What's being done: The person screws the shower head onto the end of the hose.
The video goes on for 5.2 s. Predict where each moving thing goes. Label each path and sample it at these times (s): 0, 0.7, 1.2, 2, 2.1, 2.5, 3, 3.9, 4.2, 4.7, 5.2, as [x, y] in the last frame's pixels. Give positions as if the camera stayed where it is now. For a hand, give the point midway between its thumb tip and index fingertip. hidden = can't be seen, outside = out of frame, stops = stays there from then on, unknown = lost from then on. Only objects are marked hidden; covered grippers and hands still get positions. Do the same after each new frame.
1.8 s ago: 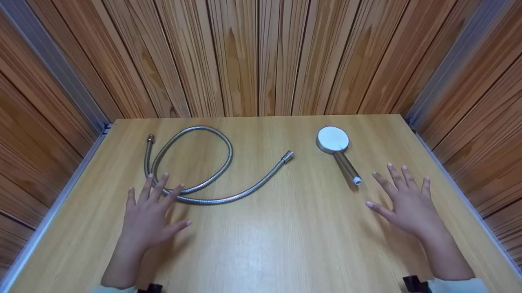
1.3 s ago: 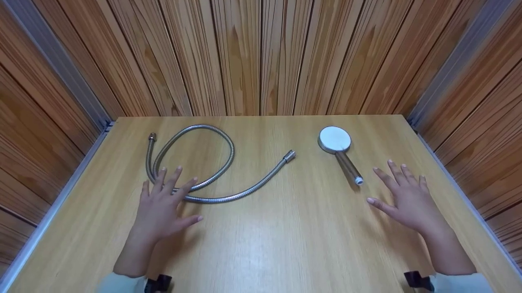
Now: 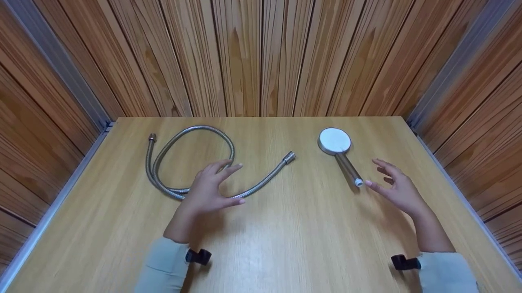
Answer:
chrome handheld shower head: [340, 154] [340, 154] [340, 154] [340, 154] [340, 154] [339, 160] [337, 161] stops
left hand: [247, 182] [262, 179] [271, 179] [277, 176] [275, 176] [268, 180] [273, 181] [285, 170] [287, 175] [290, 172] [293, 170]
right hand: [373, 171] [368, 167] [364, 166] [356, 168] [355, 169] [352, 178] [352, 175] [345, 176] stops

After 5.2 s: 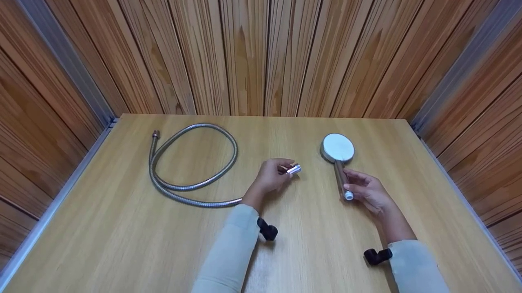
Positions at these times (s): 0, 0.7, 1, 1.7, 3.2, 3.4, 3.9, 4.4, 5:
chrome handheld shower head: [338, 161] [343, 150] [345, 148] [353, 146] [368, 137] [370, 134] [372, 132] [365, 130] [365, 130]
left hand: [296, 170] [302, 171] [305, 169] [308, 174] [314, 176] [314, 176] [315, 174] stops
right hand: [347, 178] [352, 171] [352, 170] [347, 172] [356, 156] [358, 153] [356, 148] [349, 144] [349, 143]

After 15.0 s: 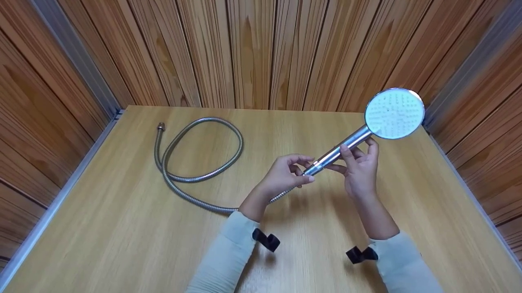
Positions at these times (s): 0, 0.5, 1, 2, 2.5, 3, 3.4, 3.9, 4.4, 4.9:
chrome handheld shower head: [370, 129] [370, 130] [370, 130] [371, 130] [371, 130] [371, 130] [368, 130] [367, 132] [373, 133] [382, 132]

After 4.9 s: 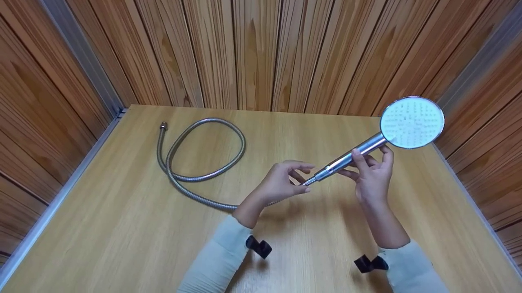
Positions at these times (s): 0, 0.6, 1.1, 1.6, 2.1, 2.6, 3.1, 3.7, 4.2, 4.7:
chrome handheld shower head: [385, 137] [395, 137] [402, 138] [410, 141] [407, 146] [395, 152] [391, 156] [381, 164] [373, 168] [370, 167]
left hand: [317, 179] [295, 183] [277, 190] [262, 196] [259, 195] [261, 194] [264, 191] [265, 187] [266, 193] [264, 194]
right hand: [369, 147] [378, 147] [386, 144] [394, 146] [394, 150] [379, 155] [374, 160] [366, 168] [361, 171] [360, 172]

